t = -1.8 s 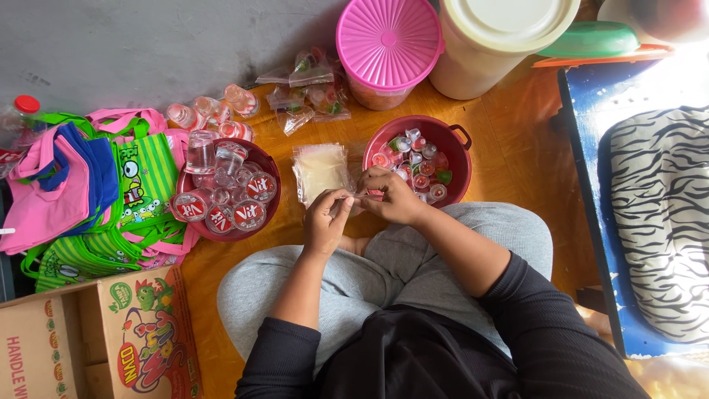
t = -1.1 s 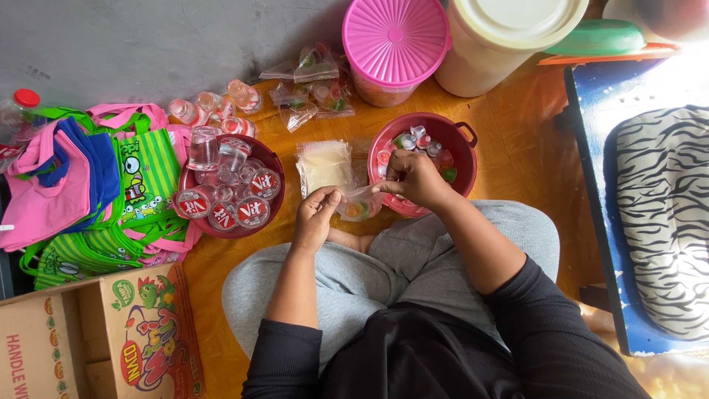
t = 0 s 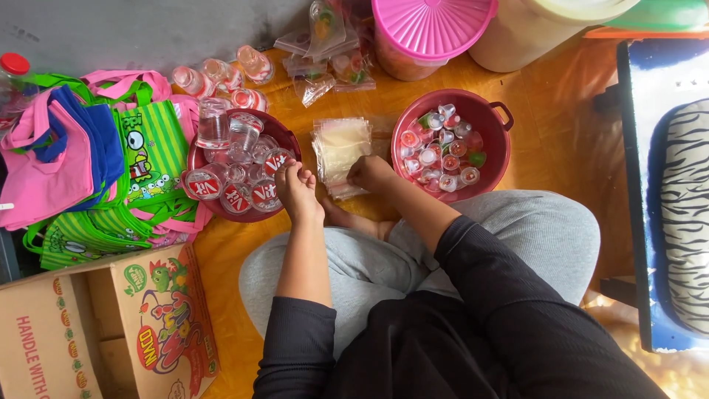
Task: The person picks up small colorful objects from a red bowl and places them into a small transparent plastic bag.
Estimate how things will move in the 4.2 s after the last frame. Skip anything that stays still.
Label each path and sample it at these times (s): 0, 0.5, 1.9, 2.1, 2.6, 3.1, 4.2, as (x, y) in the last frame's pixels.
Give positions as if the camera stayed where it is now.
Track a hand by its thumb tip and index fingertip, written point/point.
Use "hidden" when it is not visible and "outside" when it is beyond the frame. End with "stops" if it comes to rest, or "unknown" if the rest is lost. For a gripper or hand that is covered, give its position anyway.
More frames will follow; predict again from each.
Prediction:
small clear zip bag: hidden (345, 136) (381, 182) (383, 180) (385, 172) (381, 170) (394, 198)
left hand: (297, 163)/(292, 162) (311, 156)/(303, 156) (361, 166)/(359, 187) (369, 173)/(364, 169) (360, 169)/(355, 176) (354, 165)/(350, 159) (422, 212)/(392, 169)
right hand: (350, 181)/(348, 177) (354, 118)/(353, 116) (393, 163)/(397, 181) (404, 169)/(406, 162) (410, 152)/(413, 152) (412, 149)/(413, 150) (401, 166)/(405, 160)

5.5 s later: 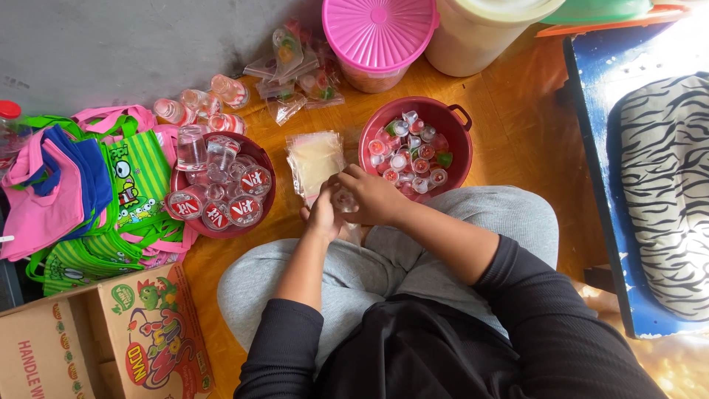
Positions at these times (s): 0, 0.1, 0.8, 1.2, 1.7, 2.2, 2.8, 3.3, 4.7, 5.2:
small clear zip bag: (345, 204) (348, 207) (351, 185) (351, 194) (350, 193) (352, 195) (356, 200) (340, 221) (331, 191) (323, 179)
clear jelly cup: hidden hidden (350, 165) (348, 175) (350, 181) hidden hidden hidden (363, 202) (356, 176)
left hand: (338, 183)/(342, 183) (332, 183)/(342, 182) (362, 196)/(340, 173) (365, 203)/(335, 166) (375, 213)/(345, 171) (367, 207)/(350, 171) (361, 215)/(349, 172) (354, 234)/(358, 194) (335, 204)/(326, 181) (337, 189)/(301, 154)
right hand: (343, 220)/(337, 189) (346, 212)/(338, 185) (350, 175)/(344, 159) (348, 186)/(340, 171) (353, 192)/(352, 177) (346, 204)/(344, 189) (351, 189)/(346, 195) (345, 230)/(332, 212) (356, 180)/(348, 168) (364, 214)/(364, 213)

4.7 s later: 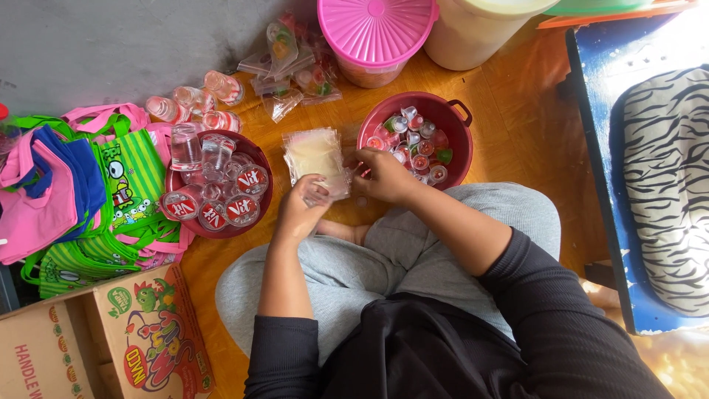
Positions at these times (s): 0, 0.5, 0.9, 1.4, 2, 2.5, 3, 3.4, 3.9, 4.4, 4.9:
small clear zip bag: (330, 191) (322, 180) (321, 180) (335, 184) (339, 183) (342, 185) (345, 188) (355, 196) (353, 198) (346, 188) (342, 190)
clear jelly cup: (362, 202) (356, 176) (350, 151) hidden hidden hidden hidden hidden hidden hidden hidden
red jelly cup: (374, 143) (374, 143) (375, 145) (375, 147) (332, 184) (335, 192) hidden hidden hidden hidden hidden
green jelly cup: (444, 155) (444, 155) (444, 155) (444, 155) hidden hidden (386, 140) (361, 217) (358, 218) (356, 208) (350, 212)
left hand: (334, 204)/(325, 181) (336, 189)/(299, 154) (338, 188)/(305, 157) (352, 186)/(323, 160) (355, 187)/(334, 166) (360, 193)/(338, 170) (366, 194)/(345, 171) (374, 201)/(357, 178) (373, 210)/(353, 183) (357, 192)/(340, 170) (354, 193)/(334, 171)
right hand: (355, 179)/(347, 167) (363, 212)/(363, 210) (349, 162)/(348, 143) (373, 159)/(370, 137) (377, 108)/(373, 101) (406, 160)/(404, 152) (382, 152)/(384, 136) (387, 126)/(377, 132) (428, 163)/(431, 159) (408, 182)/(419, 171) (405, 164)/(410, 163)

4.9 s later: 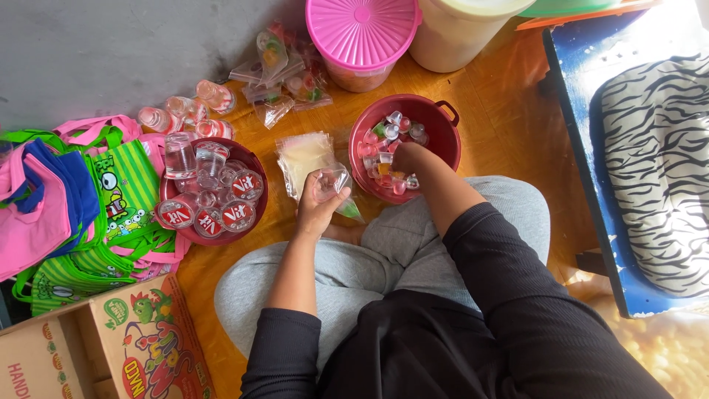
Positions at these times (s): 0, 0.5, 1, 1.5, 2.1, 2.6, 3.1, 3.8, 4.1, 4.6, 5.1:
small clear zip bag: (338, 188) (346, 196) (342, 190) (338, 183) (337, 190) (333, 184) (326, 184) (227, 75) stops
green jelly cup: (347, 208) (352, 216) hidden hidden hidden hidden (348, 184) (238, 70) stops
orange jelly cup: (384, 170) (343, 194) (347, 190) (343, 179) (342, 186) (326, 191) (309, 196) hidden hidden hidden hidden
left hand: (349, 190)/(330, 171) (362, 202)/(345, 182) (344, 200)/(326, 186) (329, 181)/(325, 179) (336, 183)/(335, 181) (313, 177)/(312, 175) (285, 174)/(270, 190) (256, 180)/(239, 189) (257, 181)/(239, 186) (292, 184)/(284, 179) (306, 198)/(305, 179)
right hand: (397, 165)/(402, 163) (350, 167)/(342, 165) (356, 184)/(349, 164) (350, 177)/(348, 161) (339, 182)/(344, 178) (350, 170)/(355, 167) (329, 165)/(333, 163) (322, 199)/(320, 184) (320, 188)/(320, 185) (321, 182)/(320, 183) (320, 178)/(323, 179)

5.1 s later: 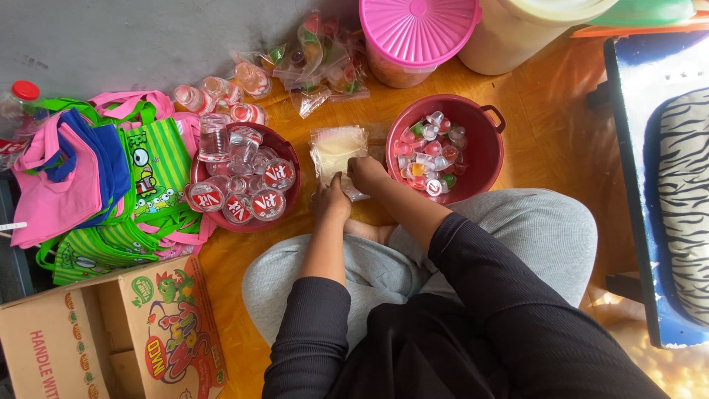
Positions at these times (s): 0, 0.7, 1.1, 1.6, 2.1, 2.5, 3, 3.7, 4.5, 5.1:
small clear zip bag: (340, 158) (452, 88) (512, 110) (430, 157) (403, 203) (397, 199) (405, 183) (399, 172) (380, 182) (381, 185)
left hand: (338, 193)/(337, 173) (349, 211)/(313, 190) (318, 207)/(311, 195) (383, 185)/(360, 164) (400, 198)/(398, 183) (392, 191)/(386, 187) (402, 201)/(397, 198) (367, 174)/(362, 189) (399, 190)/(384, 166) (398, 201)/(380, 169)
right hand: (350, 173)/(353, 174) (493, 84)/(492, 92) (530, 106)/(526, 110) (434, 180)/(433, 157) (400, 208)/(403, 208) (399, 203)/(400, 202) (418, 166)/(420, 163) (431, 145)/(433, 148) (419, 154)/(417, 144) (405, 187)/(408, 178)

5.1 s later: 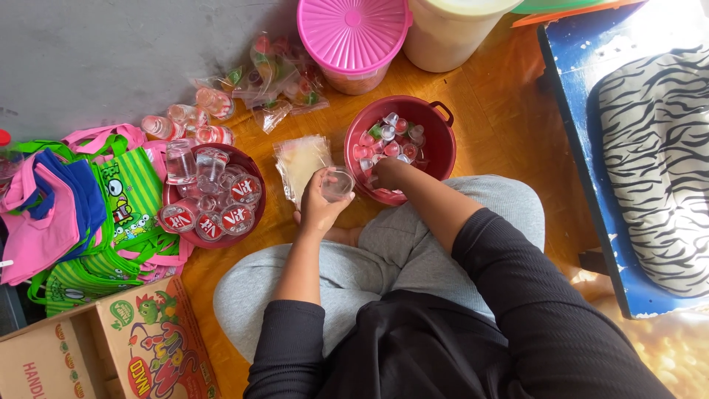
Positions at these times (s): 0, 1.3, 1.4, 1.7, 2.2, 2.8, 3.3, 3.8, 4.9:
orange jelly cup: (377, 176) (377, 176) (377, 176) (377, 176) (360, 151) hidden hidden (344, 205) (339, 194)
green jelly cup: (407, 177) (407, 177) (407, 177) (407, 177) hidden hidden hidden (345, 205) (350, 184)
left hand: (354, 200)/(334, 171) (354, 192)/(330, 169) (357, 194)/(334, 169) (355, 194)/(332, 170) (363, 197)/(341, 171) (360, 201)/(336, 173) (359, 198)/(341, 172) (358, 216)/(331, 189) (316, 176)/(315, 173)
right hand: (371, 186)/(374, 177) (364, 163)/(367, 160) (356, 159)/(357, 151) (385, 156)/(388, 150) (358, 161)/(353, 147) (413, 185)/(412, 176) (356, 163)/(355, 153) (352, 212)/(351, 204) (363, 164)/(357, 151)

